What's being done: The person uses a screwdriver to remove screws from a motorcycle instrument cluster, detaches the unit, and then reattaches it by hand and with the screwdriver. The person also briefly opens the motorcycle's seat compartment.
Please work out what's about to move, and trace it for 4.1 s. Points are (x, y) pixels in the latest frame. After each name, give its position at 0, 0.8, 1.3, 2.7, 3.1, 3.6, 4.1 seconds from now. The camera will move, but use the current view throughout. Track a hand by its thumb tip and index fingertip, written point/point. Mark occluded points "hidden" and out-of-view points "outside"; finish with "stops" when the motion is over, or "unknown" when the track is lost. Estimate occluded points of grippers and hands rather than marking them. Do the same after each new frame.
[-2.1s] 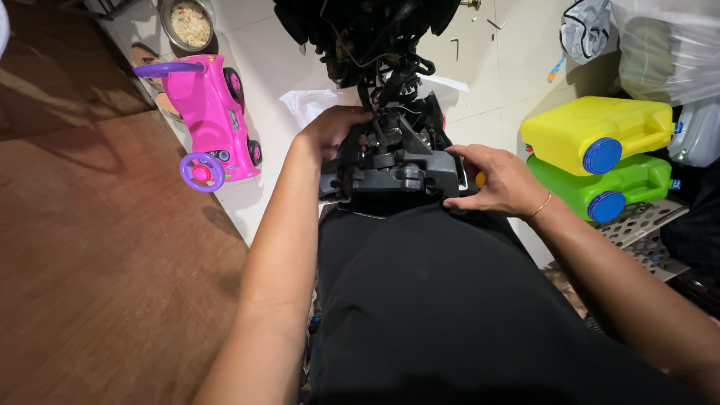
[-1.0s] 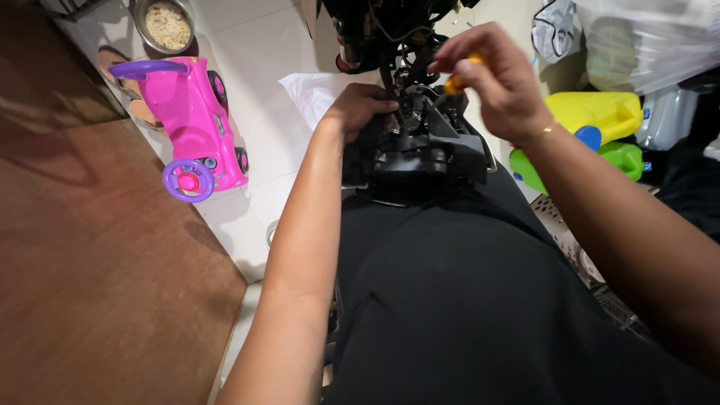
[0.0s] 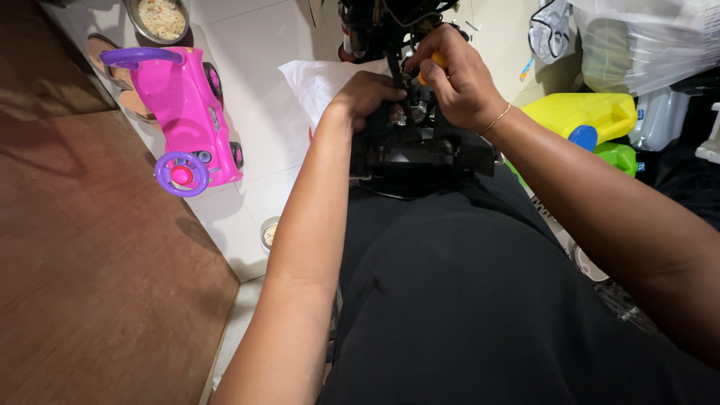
black motorcycle instrument cluster assembly: (421, 144) (419, 137) (413, 134) stops
red and yellow screwdriver: (429, 70) (505, 78) (502, 131) hidden hidden hidden hidden
left hand: (402, 95)/(403, 93) (391, 89)/(398, 95) (386, 97)/(395, 91) (374, 105)/(367, 111) (374, 110)/(368, 110) (374, 112)/(362, 114) (379, 119)/(370, 113)
right hand: (426, 63)/(424, 55) (502, 77)/(499, 71) (476, 145)/(478, 126) (474, 158)/(474, 119) (476, 161)/(481, 131) (484, 158)/(484, 130) (477, 164)/(487, 135)

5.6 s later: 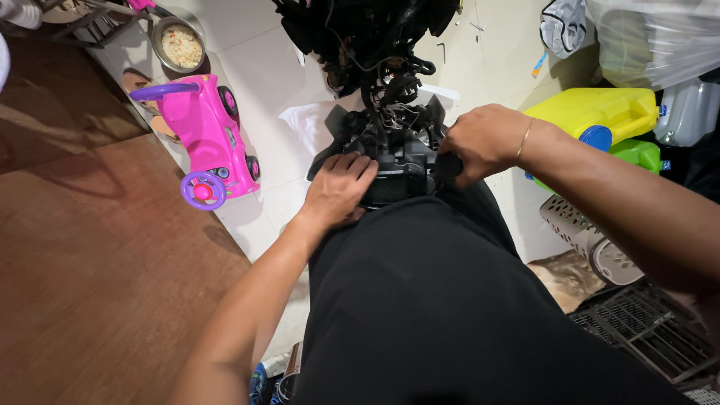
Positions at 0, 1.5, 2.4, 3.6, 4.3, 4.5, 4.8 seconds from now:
left hand: (359, 210)/(374, 165) (365, 157)/(360, 139) (364, 156)/(376, 148) (371, 160)/(368, 134) (377, 160)/(385, 151) (378, 162)/(383, 155) (381, 151)/(379, 141)
right hand: (460, 185)/(451, 157) (410, 163)/(413, 159) (456, 190)/(424, 152) (436, 192)/(413, 126) (428, 190)/(413, 139) (430, 191)/(412, 140) (429, 192)/(405, 130)

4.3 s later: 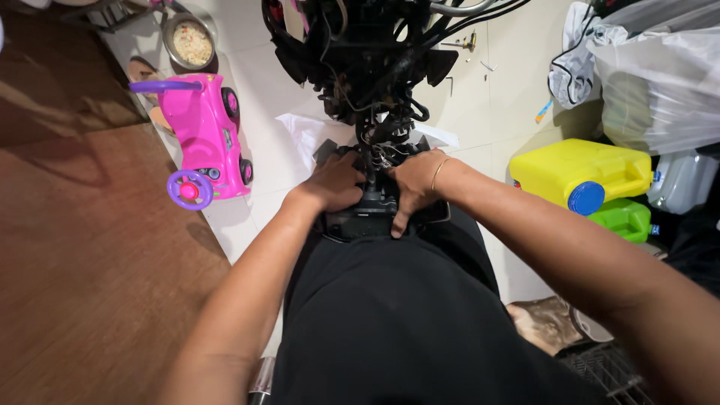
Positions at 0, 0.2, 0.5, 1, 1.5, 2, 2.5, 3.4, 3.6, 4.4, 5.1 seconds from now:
black motorcycle instrument cluster assembly: (376, 196) (375, 194) (376, 189) (358, 183) (359, 172) (361, 174) (349, 173) (353, 180) (355, 184) (343, 204) (326, 201)
red and yellow screwdriver: hidden hidden hidden hidden hidden hidden hidden hidden hidden (435, 197) (414, 194)
left hand: (357, 190)/(367, 179) (358, 191)/(365, 182) (361, 184)/(361, 171) (307, 220)/(323, 170) (333, 187)/(350, 167) (333, 187)/(352, 166) (294, 216)/(297, 156) (307, 205)/(286, 141) (276, 166)/(283, 161) (301, 197)/(300, 176) (292, 189)/(277, 178)
right hand: (401, 234)/(395, 174) (402, 235)/(395, 175) (401, 236)/(388, 165) (395, 225)/(412, 190) (412, 195)/(406, 180) (403, 207)/(395, 167) (378, 203)/(369, 165) (384, 181)/(372, 166) (410, 154)/(424, 152) (410, 203)/(421, 211) (392, 205)/(401, 184)

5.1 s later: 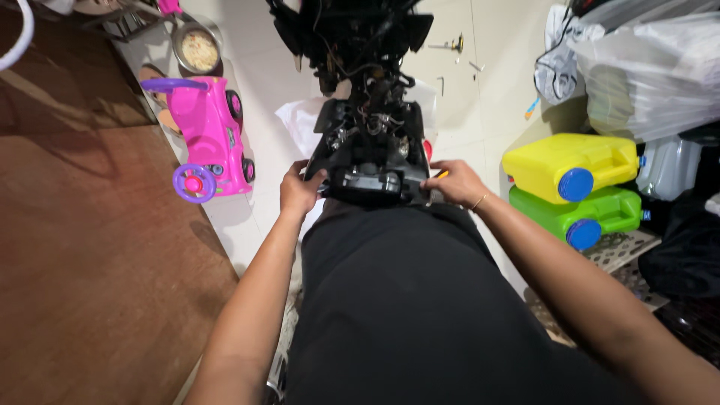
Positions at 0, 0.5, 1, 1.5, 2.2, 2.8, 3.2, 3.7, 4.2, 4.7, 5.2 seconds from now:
black motorcycle instrument cluster assembly: (369, 164) (370, 164) (369, 163) (398, 123) stops
red and yellow screwdriver: (442, 174) (443, 171) (449, 170) hidden hidden (495, 169) (469, 167) (474, 165) (515, 149) (593, 121) (558, 69)
left hand: (324, 171)/(308, 163) (328, 171)/(317, 166) (332, 170)/(319, 163) (283, 157)/(288, 172) (338, 240)/(333, 238) (408, 244)/(394, 230) (479, 177)/(466, 173) (482, 175)/(467, 172) (529, 153)/(508, 149) (596, 148)/(559, 131) (574, 93)/(560, 83)
right hand: (421, 184)/(428, 166) (422, 180)/(429, 166) (425, 175)/(434, 165) (436, 164)/(442, 170) (460, 190)/(454, 190) (491, 173)/(481, 162) (520, 150)/(521, 129) (560, 165)/(552, 166) (577, 151)/(576, 150) (629, 156)/(622, 166) (574, 138)/(564, 126)

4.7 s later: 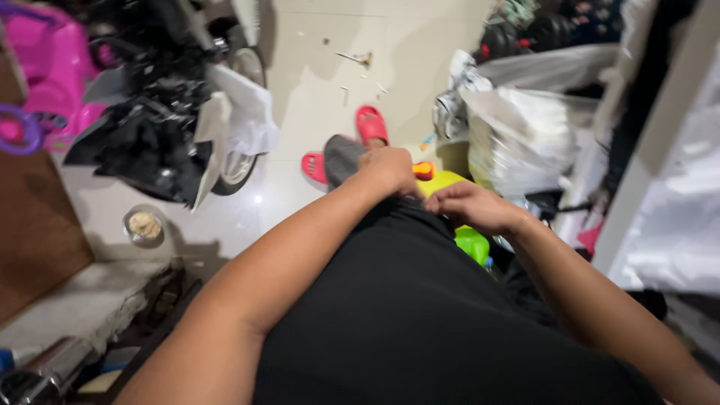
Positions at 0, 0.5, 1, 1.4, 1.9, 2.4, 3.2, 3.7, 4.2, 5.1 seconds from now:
red and yellow screwdriver: (419, 171) (384, 120) (371, 125) (388, 120) (385, 121) (379, 117) (308, 145) (303, 153) (342, 159) (411, 60)
left hand: (413, 197)/(395, 174) (395, 145)/(389, 131) (381, 149)/(376, 142) (395, 143)/(392, 122) (391, 137)/(393, 119) (390, 136)/(387, 114) (318, 153)/(335, 146) (318, 169)/(326, 156) (359, 183)/(358, 171) (359, 103)/(360, 107)
right hand: (432, 211)/(428, 219) (391, 187)/(389, 172) (353, 144)/(355, 137) (372, 164)/(368, 160) (432, 156)/(435, 130) (426, 148)/(419, 143) (403, 107)/(408, 97) (325, 173)/(314, 158) (344, 163)/(328, 145) (411, 54)/(414, 56)

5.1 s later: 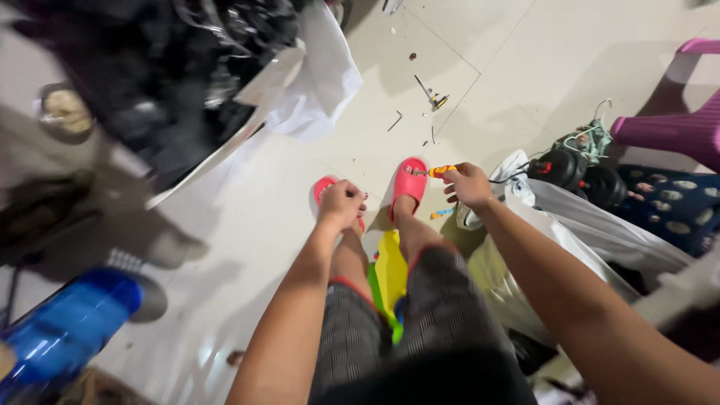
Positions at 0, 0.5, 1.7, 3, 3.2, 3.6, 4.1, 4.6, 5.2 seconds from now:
black motorcycle instrument cluster assembly: (163, 96) (163, 96) (163, 96) (163, 96) (163, 96) (163, 96) (163, 96) (219, 86) (232, 92)
red and yellow screwdriver: (441, 172) (415, 149) (398, 119) (398, 119) (398, 119) (398, 119) hidden hidden hidden
silver Allen key: (433, 135) (433, 135) (408, 121) (263, 269) (187, 246) outside hidden hidden hidden
small metal screw: hidden (388, 152) (392, 123) hidden hidden outside hidden hidden hidden
left hand: (362, 195)/(360, 198) (383, 151)/(384, 150) (386, 121)/(390, 120) (256, 260)/(263, 248) (185, 247)/(188, 235) outside outside outside outside
right hand: (447, 172)/(447, 173) (419, 149)/(419, 152) (417, 125)/(415, 124) (286, 259)/(291, 258) (215, 232)/(224, 227) (41, 178)/(58, 172) outside outside outside

